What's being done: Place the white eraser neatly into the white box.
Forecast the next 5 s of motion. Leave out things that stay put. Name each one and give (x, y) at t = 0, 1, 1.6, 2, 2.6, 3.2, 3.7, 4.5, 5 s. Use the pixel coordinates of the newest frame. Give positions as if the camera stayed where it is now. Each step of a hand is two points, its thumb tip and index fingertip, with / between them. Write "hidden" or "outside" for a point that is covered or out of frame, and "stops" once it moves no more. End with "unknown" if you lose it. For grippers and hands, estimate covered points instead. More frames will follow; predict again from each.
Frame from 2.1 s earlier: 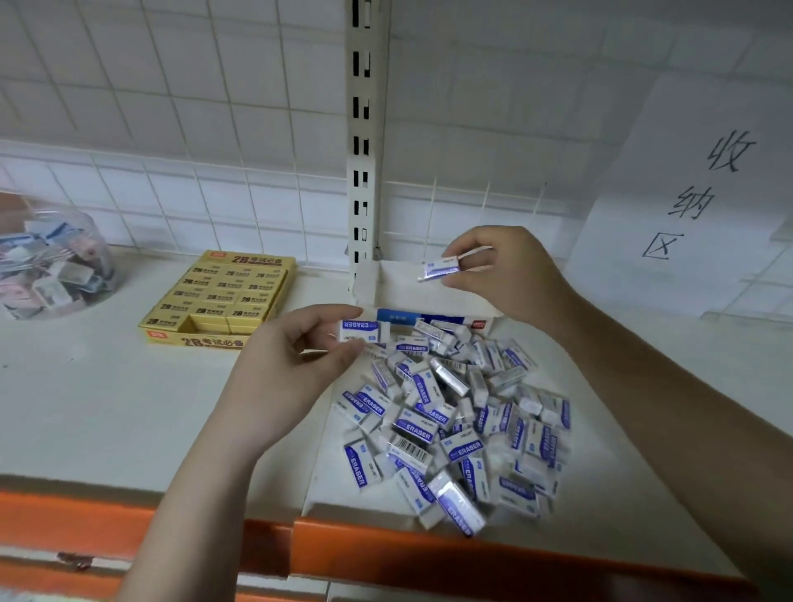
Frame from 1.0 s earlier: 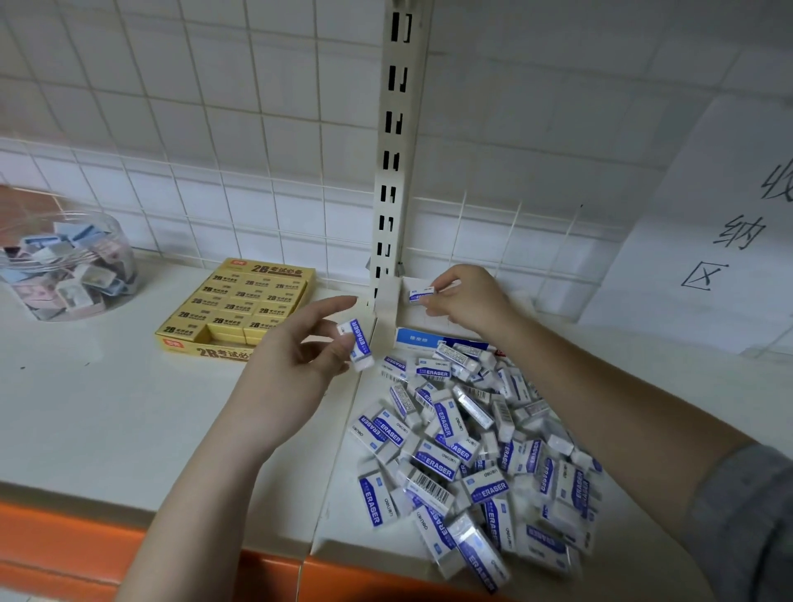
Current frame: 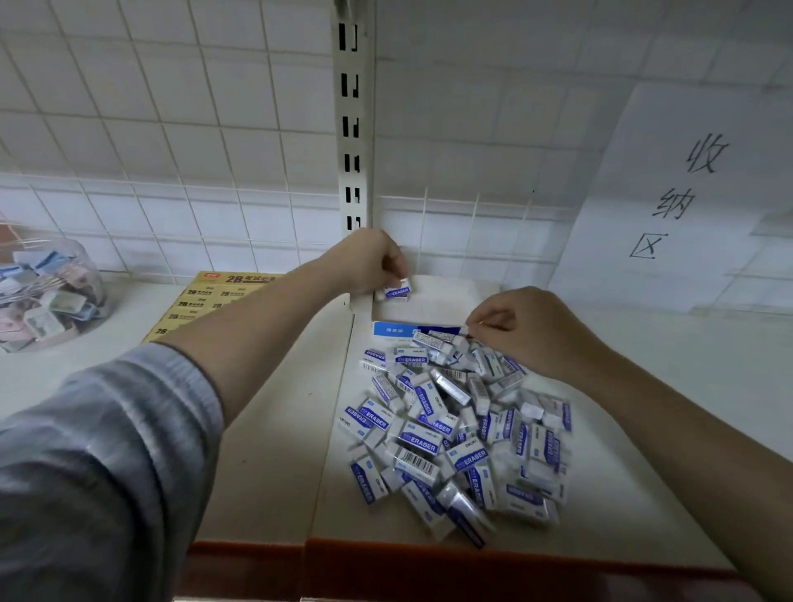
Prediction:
white eraser with blue sleeve: hidden (439, 346) (491, 317) (475, 313) (433, 276) (424, 294) (429, 297) (429, 297) hidden
white eraser with blue sleeve: hidden hidden hidden (423, 349) (391, 337) (371, 321) (388, 268) (431, 286) (430, 290)
left hand: (392, 279)/(400, 274) (375, 276)/(389, 277) (419, 335)/(430, 329) (421, 356)/(440, 341) (393, 353)/(399, 329) (374, 336)/(368, 310) (387, 278)/(384, 252) (438, 284)/(446, 272) (421, 291)/(437, 277)
right hand: (471, 328)/(465, 328) (435, 358)/(438, 338) (508, 311)/(488, 316) (487, 312)/(480, 301) (419, 287)/(422, 279) (427, 297)/(425, 281) (440, 350)/(438, 338) (518, 366)/(513, 366) (527, 372)/(521, 371)

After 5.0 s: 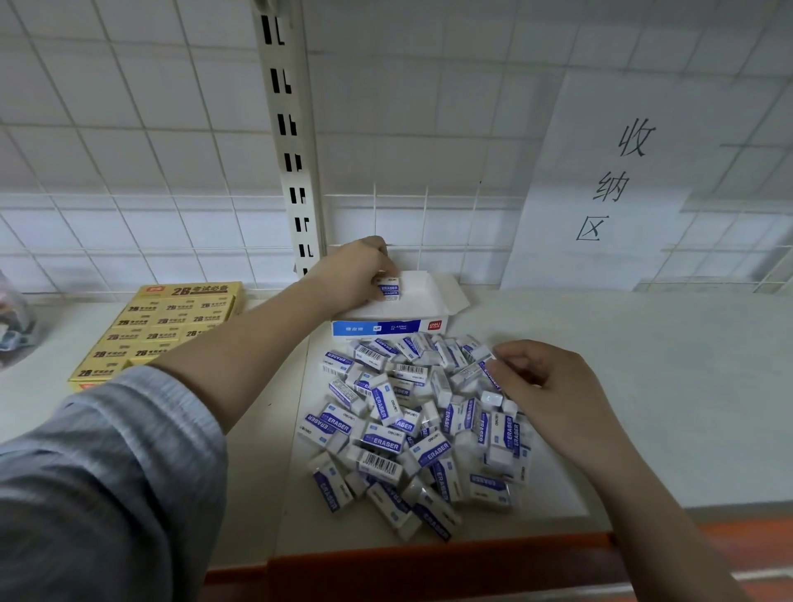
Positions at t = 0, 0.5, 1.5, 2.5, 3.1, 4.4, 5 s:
white eraser with blue sleeve: hidden (504, 349) (426, 284) (414, 292) (418, 292) hidden hidden
white eraser with blue sleeve: hidden hidden (372, 385) (342, 308) (429, 272) (419, 291) (418, 291)
white eraser with blue sleeve: hidden hidden hidden hidden hidden (512, 367) (477, 311)
left hand: (379, 289)/(395, 273) (388, 279)/(392, 283) (373, 396)/(381, 372) (352, 325)/(351, 292) (423, 282)/(418, 273) (403, 279)/(410, 284) (366, 390)/(382, 365)
right hand: (485, 361)/(479, 360) (487, 351)/(487, 338) (434, 287)/(430, 275) (429, 278)/(421, 290) (487, 413)/(474, 391) (522, 365)/(503, 359) (475, 280)/(472, 284)

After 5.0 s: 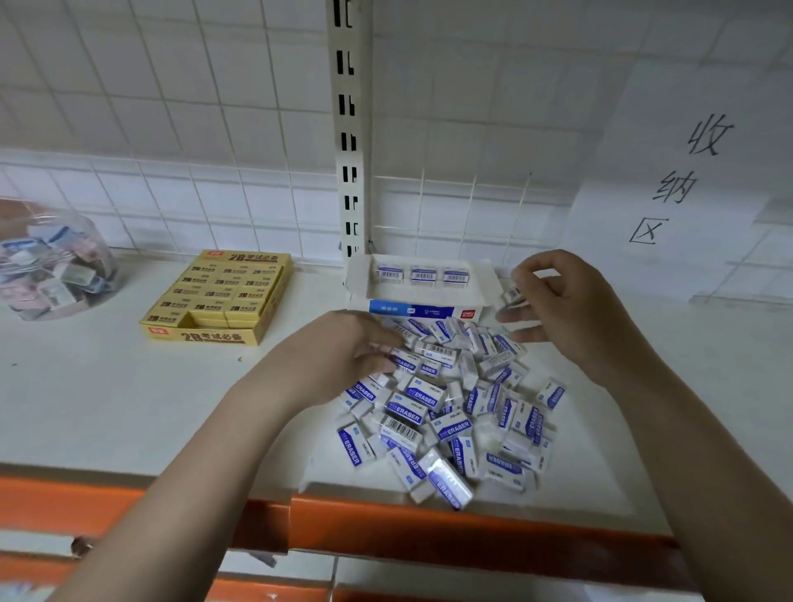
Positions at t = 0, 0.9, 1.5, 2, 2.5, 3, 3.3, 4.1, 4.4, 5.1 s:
white eraser with blue sleeve: (513, 298) (478, 258) (392, 276) (389, 286) (391, 287) hidden hidden hidden hidden hidden
white eraser with blue sleeve: (403, 361) (386, 320) (358, 323) (347, 322) (396, 263) (395, 276) (391, 281) stops
white eraser with blue sleeve: hidden hidden hidden hidden hidden hidden (476, 353) (467, 281) (432, 288) (424, 286)
white eraser with blue sleeve: hidden hidden hidden hidden (370, 335) (370, 335) (370, 335) (368, 335) (368, 336) (375, 286)
left hand: (396, 363)/(413, 343) (369, 315)/(373, 306) (347, 326)/(350, 305) (342, 333)/(340, 311) (390, 269)/(393, 256) (387, 277)/(378, 266) (371, 269)/(372, 262) (368, 337)/(378, 316) (357, 332)/(363, 318) (371, 287)/(366, 270)
right hand: (514, 268)/(511, 272) (477, 267)/(479, 254) (395, 285)/(395, 270) (403, 283)/(396, 277) (453, 315)/(449, 314) (451, 358)/(466, 351) (452, 363)/(463, 346) (472, 284)/(461, 272) (437, 276)/(429, 277) (448, 280)/(440, 287)

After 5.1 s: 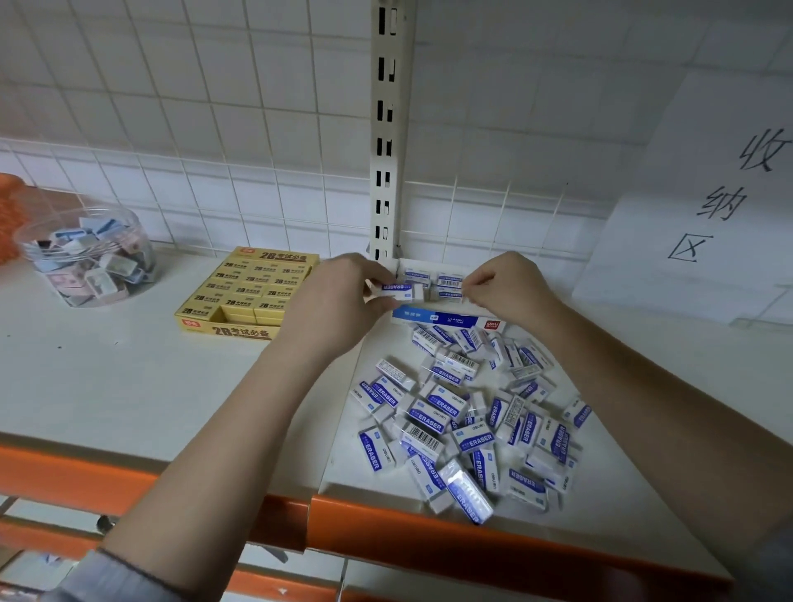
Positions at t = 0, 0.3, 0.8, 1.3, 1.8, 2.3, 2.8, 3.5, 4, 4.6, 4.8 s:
white eraser with blue sleeve: (401, 292) (441, 280) (450, 272) (451, 285) (451, 288) stops
white eraser with blue sleeve: hidden hidden hidden hidden hidden (524, 395) (534, 325) (486, 287) (477, 287) (475, 291) (483, 296)
white eraser with blue sleeve: hidden hidden hidden hidden hidden hidden (423, 340) (391, 336) (378, 328) (385, 319) (417, 285)
left hand: (398, 292)/(393, 275) (436, 283)/(435, 268) (445, 257)/(450, 243) (467, 286)/(475, 284) (445, 293)/(464, 273) (437, 282)/(446, 276) (419, 342)/(442, 330) (403, 344)/(393, 332) (393, 335)/(388, 318) (393, 331)/(398, 312) (427, 301)/(426, 280)
right hand: (475, 288)/(465, 295) (491, 356)/(483, 344) (502, 418)/(492, 392) (492, 417)/(485, 392) (489, 422)/(483, 391) (499, 420)/(495, 388) (508, 346)/(529, 327) (474, 296)/(487, 286) (469, 289)/(486, 274) (490, 290)/(486, 301) (504, 296)/(499, 301)

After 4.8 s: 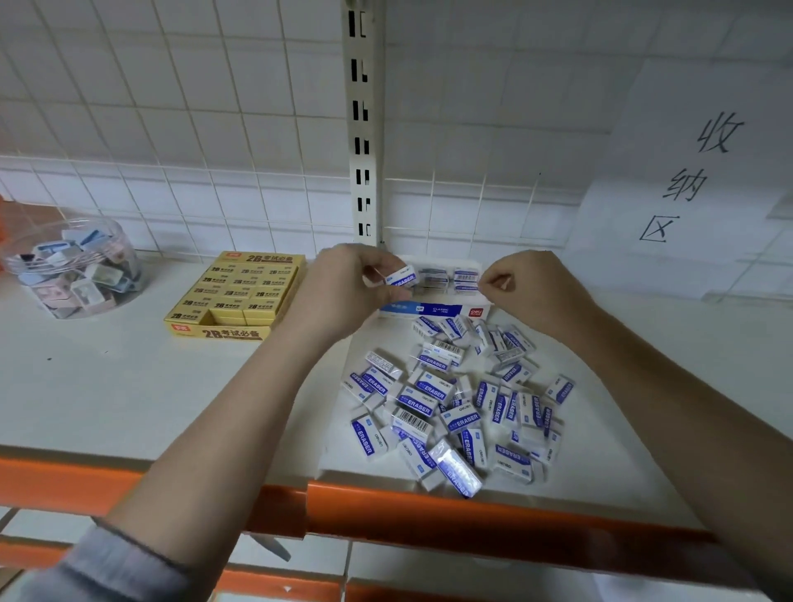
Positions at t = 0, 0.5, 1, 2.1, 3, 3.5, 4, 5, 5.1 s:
white eraser with blue sleeve: (400, 277) (474, 280) (468, 284) hidden hidden (465, 286) stops
white eraser with blue sleeve: hidden hidden (523, 376) (429, 271) (400, 292) (400, 292) hidden hidden hidden
white eraser with blue sleeve: (384, 365) (384, 365) (384, 365) (363, 357) (350, 300) (397, 249) (400, 288) stops
white eraser with blue sleeve: hidden hidden hidden (465, 387) (465, 387) (465, 387) (465, 387) (460, 373) (461, 359)
left hand: (411, 292)/(409, 271) (472, 291)/(468, 274) (453, 276)/(458, 271) (363, 368)/(371, 330) (355, 308)/(355, 295) (392, 243)/(403, 219) (411, 278)/(425, 284) (389, 313)/(403, 313) (383, 346)/(397, 341)
right hand: (486, 284)/(481, 289) (500, 413)/(508, 385) (523, 393)/(510, 371) (429, 280)/(426, 262) (433, 283)/(428, 283) (482, 355)/(473, 345) (471, 387)/(464, 380) (459, 377)/(457, 362) (470, 357)/(465, 343)

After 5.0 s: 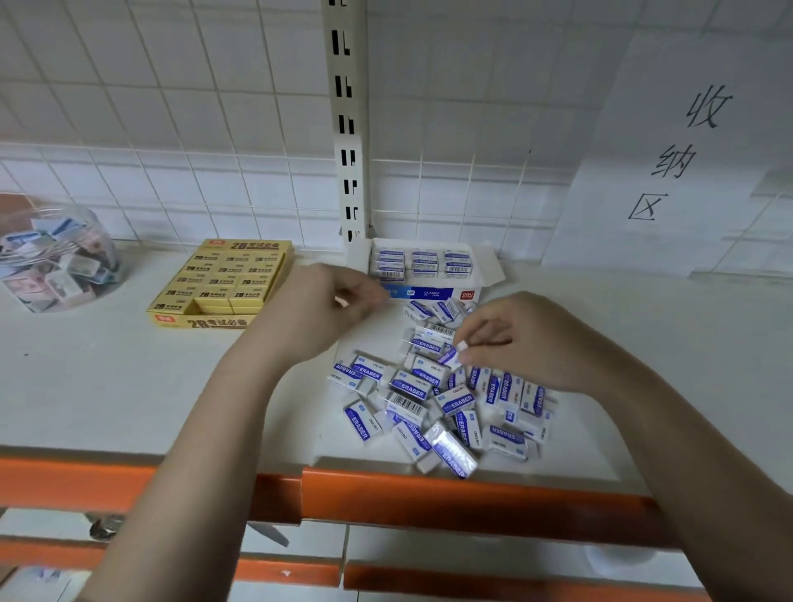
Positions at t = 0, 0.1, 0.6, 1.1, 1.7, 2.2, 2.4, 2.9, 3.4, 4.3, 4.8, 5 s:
white eraser with blue sleeve: (454, 355) (454, 341) (455, 292) (440, 269) (424, 276) (425, 277) (425, 278) (425, 279) hidden hidden hidden hidden
white eraser with blue sleeve: (351, 377) (351, 377) (341, 380) (341, 341) (337, 311) (378, 311) (412, 276) (451, 256) (427, 275) hidden hidden hidden
white eraser with blue sleeve: (373, 369) (373, 369) (373, 369) (373, 369) (373, 369) (373, 369) (373, 369) (363, 317) (364, 248) (470, 268) (459, 278) (458, 280)
left hand: (380, 297)/(395, 297) (375, 331)/(389, 325) (333, 388)/(364, 352) (339, 354)/(355, 324) (331, 312)/(336, 286) (379, 302)/(346, 232) (378, 317)/(367, 278) (353, 315)/(368, 305) (360, 254)/(368, 243) (469, 276)/(461, 269) (451, 279)/(450, 270) (431, 272)/(438, 265)
right hand: (452, 359)/(450, 344) (463, 340)/(457, 325) (462, 297)/(457, 282) (437, 275)/(435, 266) (420, 282)/(427, 270) (359, 282)/(363, 287) (418, 250)/(411, 251) (448, 266)/(452, 248) (426, 269)/(431, 261) (511, 325)/(505, 325) (496, 364)/(492, 352) (479, 396)/(474, 359)

